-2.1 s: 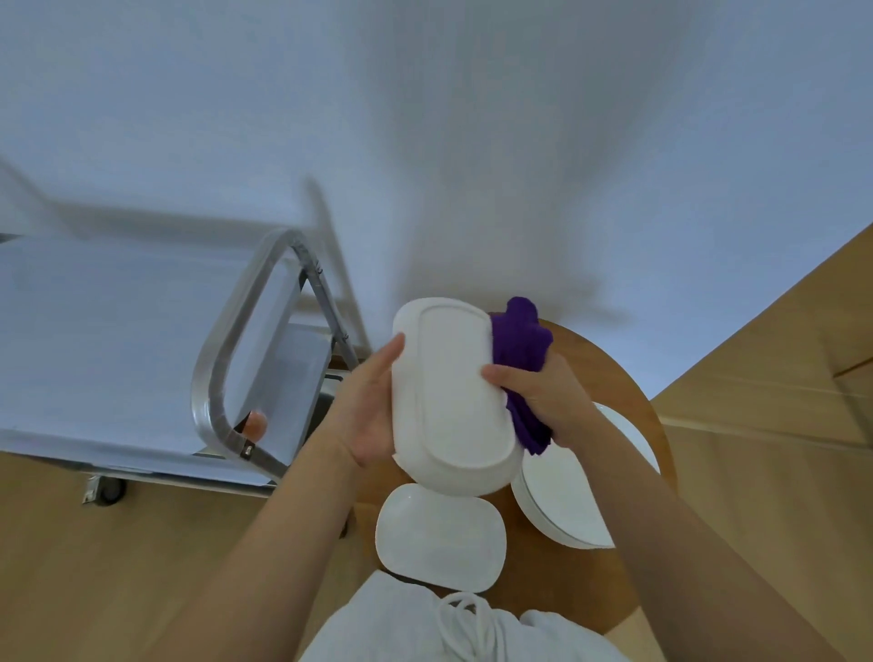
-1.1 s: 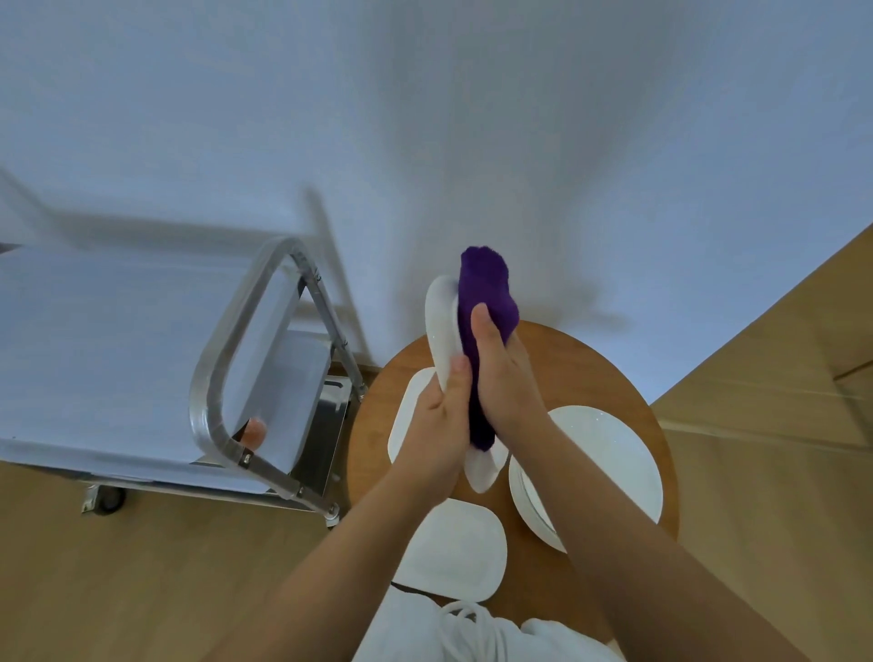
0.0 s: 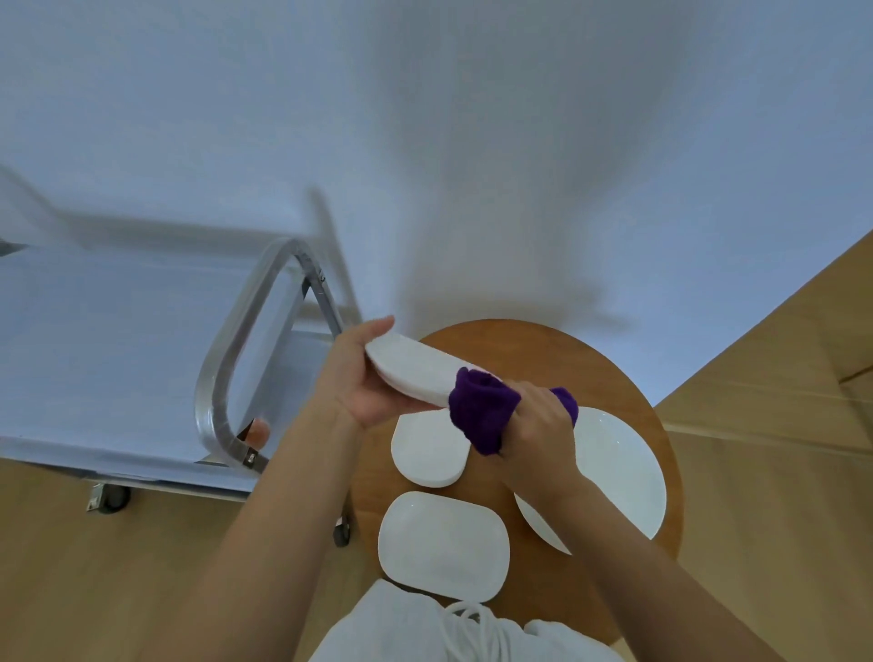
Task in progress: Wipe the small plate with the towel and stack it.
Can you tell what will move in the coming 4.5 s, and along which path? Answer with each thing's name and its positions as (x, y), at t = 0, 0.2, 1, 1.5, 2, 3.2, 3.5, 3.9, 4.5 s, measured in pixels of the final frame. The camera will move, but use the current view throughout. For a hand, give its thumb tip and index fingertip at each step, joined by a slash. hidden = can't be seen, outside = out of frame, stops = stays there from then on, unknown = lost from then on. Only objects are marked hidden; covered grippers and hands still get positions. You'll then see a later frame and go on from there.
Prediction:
purple towel: (486, 407) (511, 389) (430, 378) (460, 426) (508, 455) (502, 513) (495, 508) (490, 485) (483, 459)
small white oblong plate: (426, 371) (423, 369) (453, 391) (433, 428) (420, 484) (444, 554) stops
small white oblong plate: (431, 442) (431, 442) (431, 442) (431, 442) (431, 442) (431, 442) (431, 442) (431, 442) (405, 330)
left hand: (403, 317)/(419, 338) (385, 335)/(411, 330) (407, 348)/(437, 348) (374, 382)/(416, 379) (363, 435)/(390, 439) (394, 508)/(388, 533) (400, 504)/(385, 528) (396, 436)/(391, 452) (388, 424)/(383, 424)
right hand: (473, 406)/(488, 406) (477, 395)/(491, 403) (402, 401)/(411, 352) (445, 468)/(444, 410) (500, 457)/(506, 458) (492, 526)/(501, 515) (484, 520)/(492, 523) (481, 497)/(489, 501) (473, 469)/(481, 474)

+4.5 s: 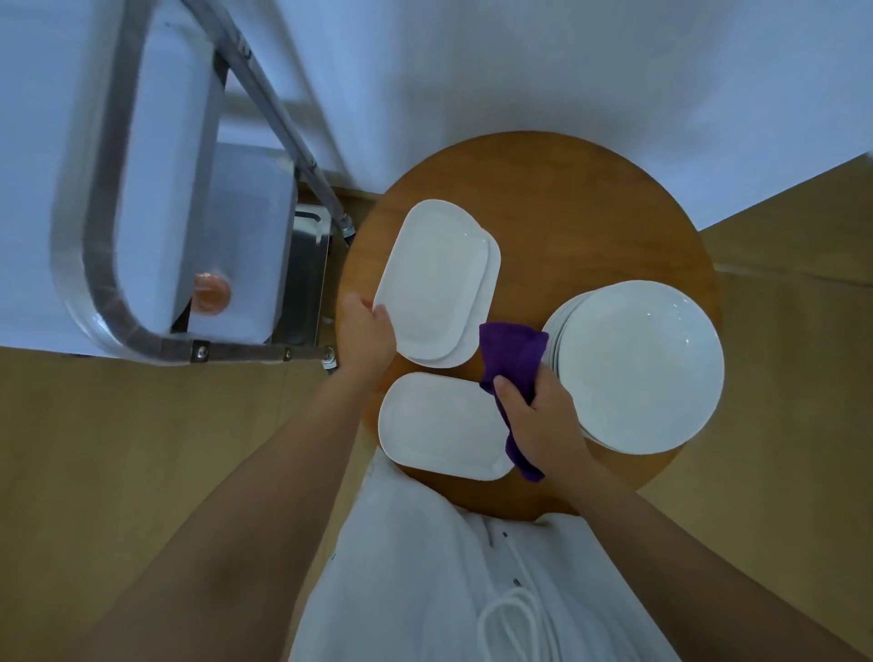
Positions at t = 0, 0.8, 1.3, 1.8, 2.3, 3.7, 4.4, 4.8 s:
purple towel: (511, 362) (597, 259) (566, 275) (498, 348) (529, 382) (429, 440) (489, 405) (598, 521)
small white oblong plate: (431, 280) (510, 356) (563, 402) (546, 379) (549, 446) (427, 501) (402, 518) (400, 617)
left hand: (380, 300)/(373, 300) (399, 272)/(434, 283) (429, 248)/(467, 306) (390, 236)/(426, 275) (407, 251)/(459, 291) (330, 334)/(358, 343) (288, 322)/(330, 326) (217, 353)/(343, 316)
right hand: (497, 371)/(509, 383) (577, 266)/(615, 237) (504, 297)/(552, 206) (420, 455)/(419, 358) (526, 430)/(500, 403) (438, 484)/(396, 461) (490, 476)/(462, 437) (492, 569)/(475, 457)

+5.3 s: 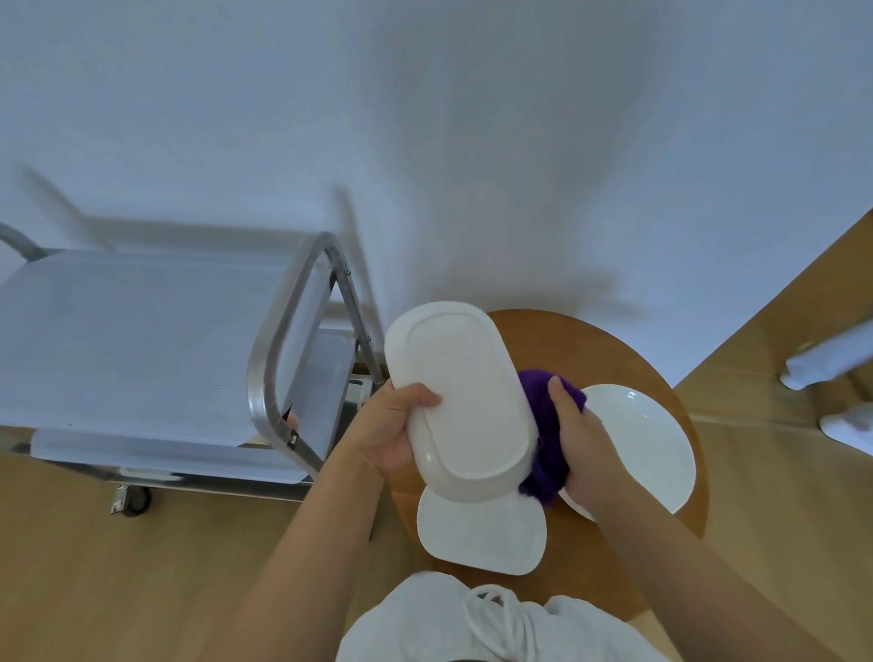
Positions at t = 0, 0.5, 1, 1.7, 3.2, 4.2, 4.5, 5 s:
purple towel: (544, 426) (455, 357) (501, 323) (528, 371) (540, 358) (548, 356) (530, 370) (463, 391)
small white oblong plate: (461, 400) (470, 479) (470, 431) (490, 418) (496, 379) (471, 387) (474, 382) (470, 392)
left hand: (448, 407)/(450, 365) (482, 448)/(492, 404) (461, 423)/(472, 384) (470, 400)/(470, 369) (553, 406)/(543, 366) (411, 352)/(443, 349) (436, 354)/(454, 343) (389, 359)/(428, 363)
right hand: (544, 378)/(534, 401) (434, 359)/(444, 358) (479, 314)/(485, 342) (498, 373)/(508, 380) (503, 344)/(492, 345) (527, 354)/(526, 358) (479, 361)/(517, 342) (430, 466)/(419, 417)

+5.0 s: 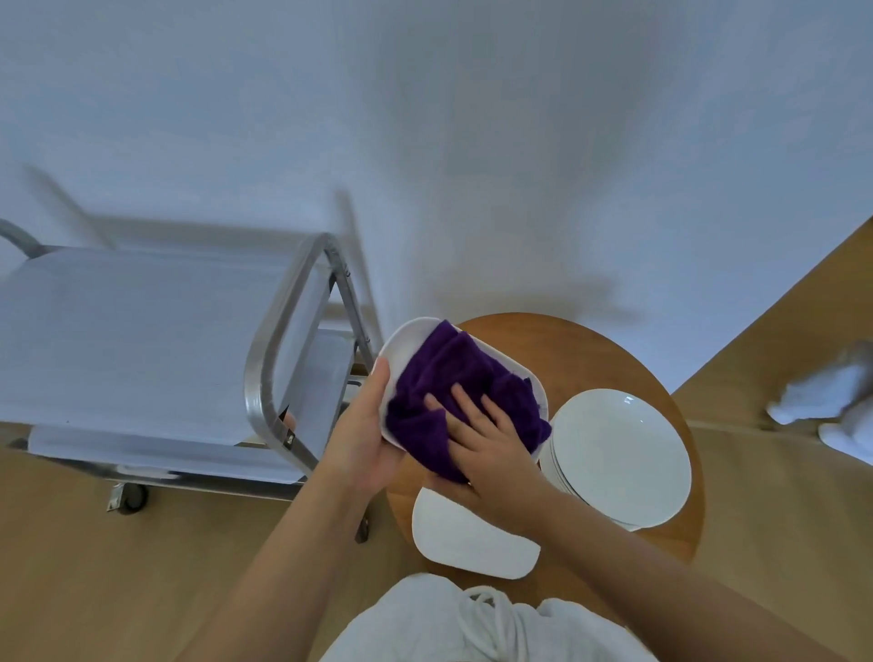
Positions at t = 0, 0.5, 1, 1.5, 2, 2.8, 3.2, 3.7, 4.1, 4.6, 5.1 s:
purple towel: (457, 393) (507, 444) (541, 497) (541, 476) (533, 492) (532, 461) (536, 467) (535, 461) (537, 439) (552, 379) (544, 383)
small white oblong plate: (461, 393) (440, 420) (443, 487) (469, 529) stops
small white oblong plate: (466, 385) (466, 385) (466, 385) (466, 385) (466, 385) (466, 385) (466, 381) (459, 373) (453, 370) (470, 378) (477, 389)
left hand: (384, 359)/(423, 364) (372, 378)/(403, 378) (394, 451)/(407, 464) (417, 493)/(421, 517) (415, 514)/(390, 526) (434, 451)/(434, 466) (436, 445)/(428, 462) (421, 428)/(418, 426) (411, 391)/(421, 396) (413, 385)/(436, 396) (431, 372)/(451, 377)
right hand: (422, 467)/(413, 418) (518, 510)/(504, 483) (533, 466)/(539, 462) (535, 456)/(543, 454) (526, 475)/(536, 477) (525, 444)/(535, 444) (529, 448)/(537, 447) (529, 443)/(537, 441) (537, 415)/(543, 414) (531, 375)/(535, 368) (484, 373)/(492, 344)

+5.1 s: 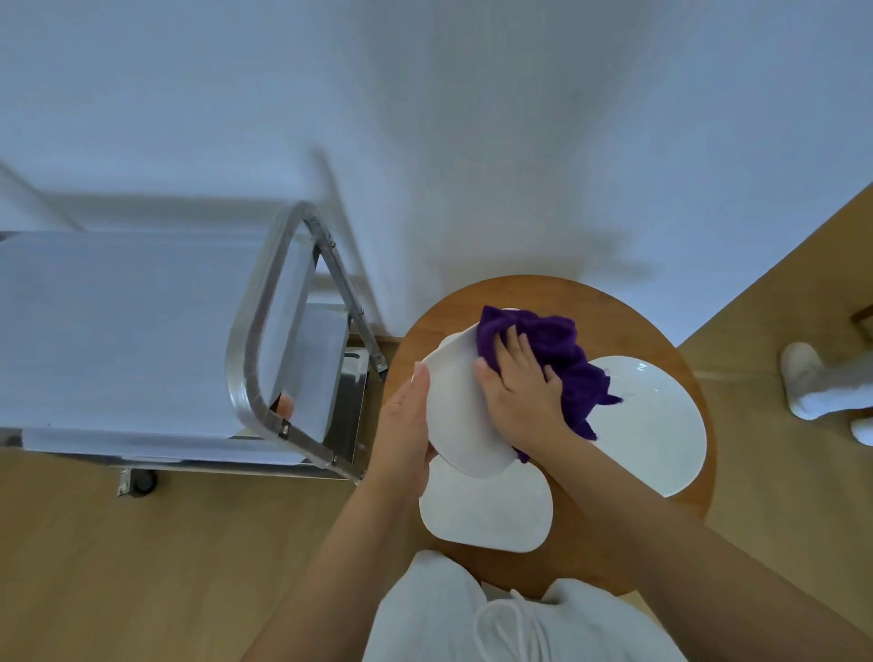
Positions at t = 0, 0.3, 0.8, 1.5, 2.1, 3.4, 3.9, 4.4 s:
purple towel: (550, 362) (490, 372) (484, 388) (476, 392) (489, 385) (558, 458) (539, 328) (504, 368)
small white oblong plate: (477, 396) (493, 372) (487, 388) (458, 377) (443, 350) (458, 407) (429, 408) (440, 456)
left hand: (425, 361)/(448, 363) (401, 347)/(430, 349) (409, 337)/(436, 360) (371, 354)/(372, 353) (403, 343)/(400, 334) (436, 387)/(450, 353) (435, 395)/(440, 369) (475, 441)/(485, 400)
right hand: (484, 355)/(491, 322) (422, 406)/(412, 356) (463, 488)/(433, 434) (440, 439)/(428, 400) (455, 445)/(441, 413) (499, 400)/(476, 386) (526, 312)/(529, 310) (478, 314)/(467, 323)

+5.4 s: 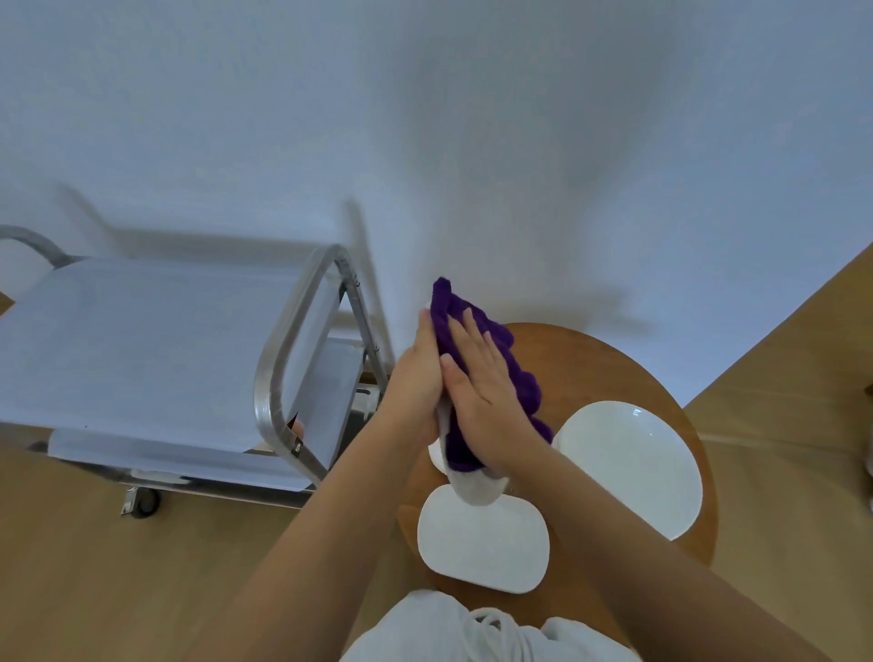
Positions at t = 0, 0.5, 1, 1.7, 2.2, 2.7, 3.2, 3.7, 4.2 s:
purple towel: (480, 366) (490, 401) (516, 420) (520, 373) (514, 396) (496, 384) (474, 439) (538, 473) (539, 498)
small white oblong plate: (461, 410) (447, 360) (441, 386) (480, 402) (457, 399) (473, 421) (459, 422) (439, 490) (464, 539)
left hand: (431, 307)/(471, 327) (385, 300)/(430, 318) (377, 316)/(430, 319) (423, 333)/(440, 355) (421, 386)/(456, 364) (478, 397)/(491, 367) (412, 396)/(460, 388) (389, 447)/(404, 453) (429, 496)/(424, 506)
right hand: (439, 354)/(441, 311) (460, 409)/(462, 374) (483, 382)/(498, 344) (494, 350)/(507, 353) (513, 375)/(513, 374) (490, 373)/(493, 369) (456, 460)/(452, 424) (541, 461)/(549, 440) (537, 488)/(548, 469)

